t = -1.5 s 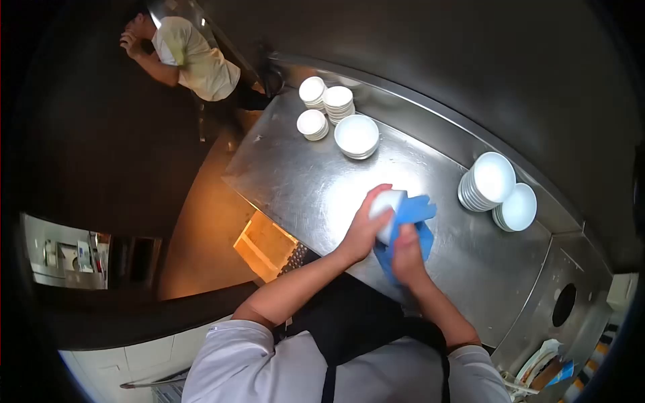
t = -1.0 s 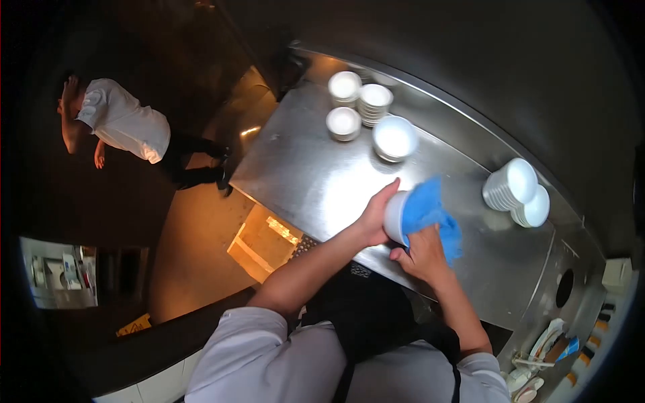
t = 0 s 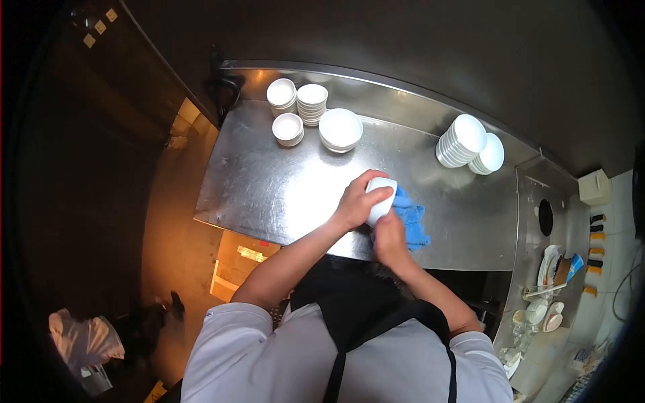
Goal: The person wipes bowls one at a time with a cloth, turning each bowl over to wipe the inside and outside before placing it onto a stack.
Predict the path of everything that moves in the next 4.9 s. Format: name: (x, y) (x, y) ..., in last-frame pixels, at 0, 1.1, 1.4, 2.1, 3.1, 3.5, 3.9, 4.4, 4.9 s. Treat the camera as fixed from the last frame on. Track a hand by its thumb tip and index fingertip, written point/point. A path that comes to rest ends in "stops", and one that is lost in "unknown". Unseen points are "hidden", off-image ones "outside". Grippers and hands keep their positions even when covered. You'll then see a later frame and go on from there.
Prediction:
blue cloth: (409, 217) (414, 225) (423, 216) (426, 217) (453, 214) (465, 211) (446, 191) (462, 157) (452, 209)
white bowl: (381, 199) (398, 185) (409, 178) (435, 149) (343, 125) stops
white bowl: (469, 133) (469, 133) (469, 133) (469, 133) (472, 134) (478, 138) (448, 155) (434, 144) (441, 155)
left hand: (385, 187)/(387, 180) (384, 161)/(403, 166) (387, 153)/(405, 155) (440, 180)/(439, 178) (467, 148)/(467, 147) (482, 151)/(479, 149) (456, 173)/(453, 169) (442, 166)/(445, 159) (443, 160)/(424, 135)
right hand: (373, 214)/(373, 206) (406, 172)/(404, 172) (439, 156)/(434, 156) (448, 167)/(420, 172) (489, 192)/(464, 189) (491, 198)/(475, 188) (453, 170)/(439, 161) (455, 173)/(451, 153) (465, 144)/(448, 147)

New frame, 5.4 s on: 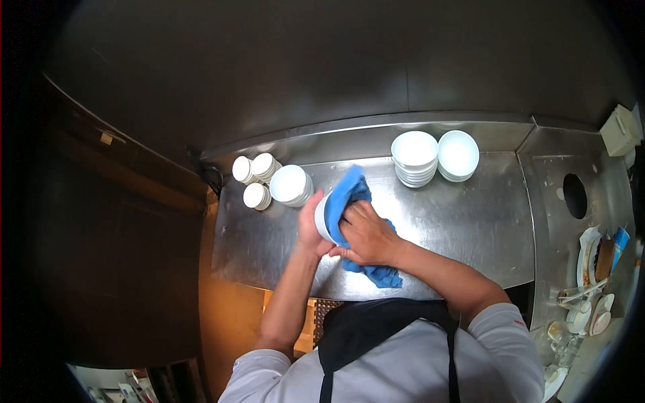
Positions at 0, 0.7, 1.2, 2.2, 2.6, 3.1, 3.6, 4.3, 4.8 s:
blue cloth: (347, 199) (365, 228) (364, 211) (344, 207) (364, 253) (346, 217) (353, 248) (384, 245) (397, 247)
white bowl: (326, 218) (330, 220) (342, 223) (329, 229) (344, 225) (326, 211) (318, 184) (286, 182) (286, 182)
left hand: (320, 191)/(351, 191) (307, 200)/(336, 195) (335, 205)/(350, 200) (318, 203)/(344, 201) (324, 207)/(342, 203) (328, 226)/(329, 213) (331, 212)/(329, 202) (378, 179)/(374, 154) (409, 150)/(407, 155)
right hand: (331, 244)/(342, 221) (362, 198)/(353, 198) (330, 248)/(343, 227) (333, 260)/(338, 227) (350, 208)/(350, 210) (332, 249)/(337, 224) (354, 208)/(342, 215) (390, 222)/(386, 214) (414, 222)/(408, 216)

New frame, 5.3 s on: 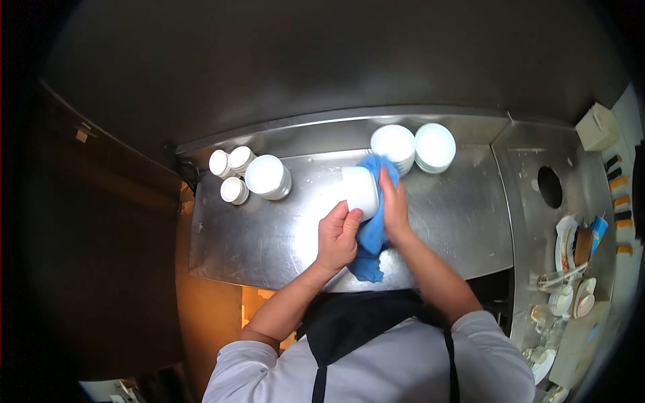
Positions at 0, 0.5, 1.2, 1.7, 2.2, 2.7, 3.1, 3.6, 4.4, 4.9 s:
blue cloth: (372, 232) (352, 234) (346, 229) (354, 215) (343, 205) (335, 251) (310, 241) (325, 265) (349, 240) (346, 251)
white bowl: (360, 192) (322, 204) (310, 198) (324, 210) (320, 219) (317, 224) (312, 241) (313, 223) (313, 210) (329, 205)
left hand: (355, 208)/(362, 203) (302, 216)/(314, 205) (285, 181)/(317, 176) (311, 195)/(323, 185) (303, 197)/(328, 197) (309, 207)/(318, 196) (307, 210)/(329, 211) (309, 210)/(320, 199) (289, 209)/(306, 196) (341, 239)/(338, 224)
right hand: (383, 171)/(371, 173) (353, 167)/(339, 170) (347, 208)/(362, 185) (317, 246)/(325, 218) (329, 222)/(332, 205) (330, 203)/(320, 209) (312, 253)/(308, 227) (300, 242)/(317, 218) (380, 179)/(382, 175) (347, 185)/(322, 193)

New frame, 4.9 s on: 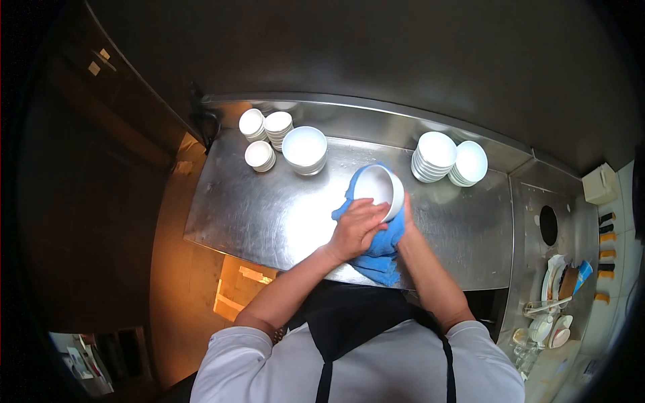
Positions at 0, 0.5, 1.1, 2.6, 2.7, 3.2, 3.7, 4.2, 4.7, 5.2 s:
blue cloth: (383, 242) (387, 228) (402, 241) (414, 238) (416, 204) (379, 190) (376, 204) (386, 210) (361, 248) (356, 253)
white bowl: (379, 192) (302, 142) stops
white bowl: (436, 149) (436, 149) (439, 150) (417, 179) hidden hidden hidden (352, 205) (360, 208) (344, 212)
left hand: (386, 228)/(387, 213) (307, 167)/(311, 163) (436, 171)/(435, 164) (415, 180)/(420, 174) (410, 210)/(414, 207) (374, 219)/(377, 215) (368, 181)/(363, 158) (335, 174)/(370, 180) (358, 196)/(367, 189) (347, 187)/(361, 185)
right hand: (396, 176)/(371, 179) (422, 187)/(396, 185) (442, 210)/(418, 207) (442, 218)/(444, 203) (416, 210)/(428, 192) (380, 193)/(382, 171) (375, 189)/(376, 183) (403, 187)/(402, 181) (354, 215)/(358, 208) (344, 220)/(345, 213)

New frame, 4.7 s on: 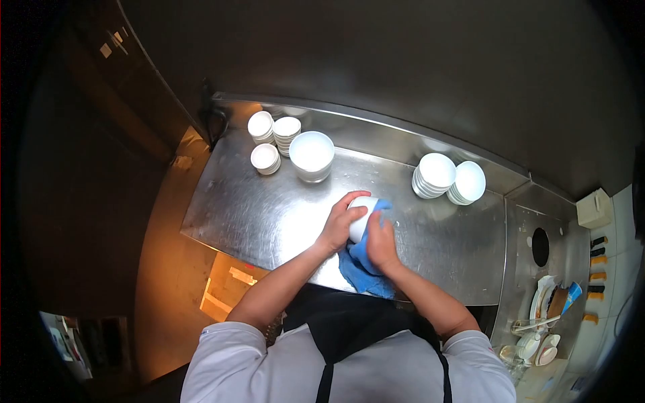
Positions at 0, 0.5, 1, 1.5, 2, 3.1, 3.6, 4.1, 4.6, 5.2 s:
blue cloth: (360, 257) (355, 262) (358, 220) (348, 252) (356, 236) (369, 223) (374, 249) (384, 244) (401, 260) (420, 249)
white bowl: (362, 218) (347, 220) (345, 227) (343, 214) (343, 220) (352, 204) (382, 186) (311, 144) (312, 149) (312, 149)
white bowl: (436, 170) (436, 170) (436, 170) (436, 170) (436, 170) (436, 170) (436, 170) (436, 170) (437, 171) (418, 195)
left hand: (361, 206)/(370, 200) (352, 197)/(365, 196) (353, 197)/(370, 203) (351, 191)/(365, 197) (352, 192)/(367, 197) (361, 211)/(369, 202) (374, 216)/(379, 207) (314, 168)/(320, 164) (429, 191)/(438, 176) (422, 205)/(425, 207)
right hand: (356, 224)/(359, 218) (347, 228)/(347, 222) (356, 244)/(352, 215) (342, 232)/(356, 204) (337, 247)/(353, 215) (368, 223)/(382, 205) (383, 203)/(367, 200) (408, 211)/(403, 202) (422, 231)/(415, 225) (440, 227)/(443, 217)

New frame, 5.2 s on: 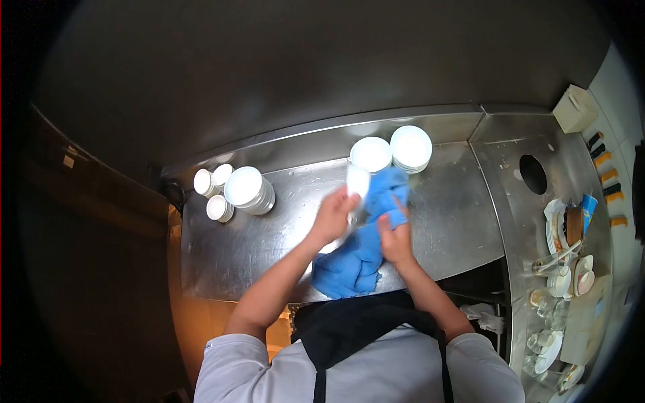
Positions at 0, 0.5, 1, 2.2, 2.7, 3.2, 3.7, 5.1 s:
blue cloth: (363, 242) (303, 213) (334, 251) (312, 266) (310, 259) (304, 222) (314, 251) (305, 225)
white bowl: (358, 184) (336, 200) (313, 217) (303, 225) (297, 223) (299, 242) (306, 233) hidden
left hand: (354, 196)/(362, 196) (310, 225)/(313, 217) (293, 221)/(295, 201) (304, 220)/(304, 204) (292, 217)/(300, 209) (282, 212)/(308, 210) (300, 218)/(310, 213) (315, 230)/(321, 225)
right hand: (374, 213)/(378, 200) (299, 237)/(297, 220) (327, 187)/(325, 191) (306, 233)/(304, 220) (299, 226)/(304, 222) (306, 262)/(302, 221) (299, 271)/(305, 236) (299, 228)/(306, 208)

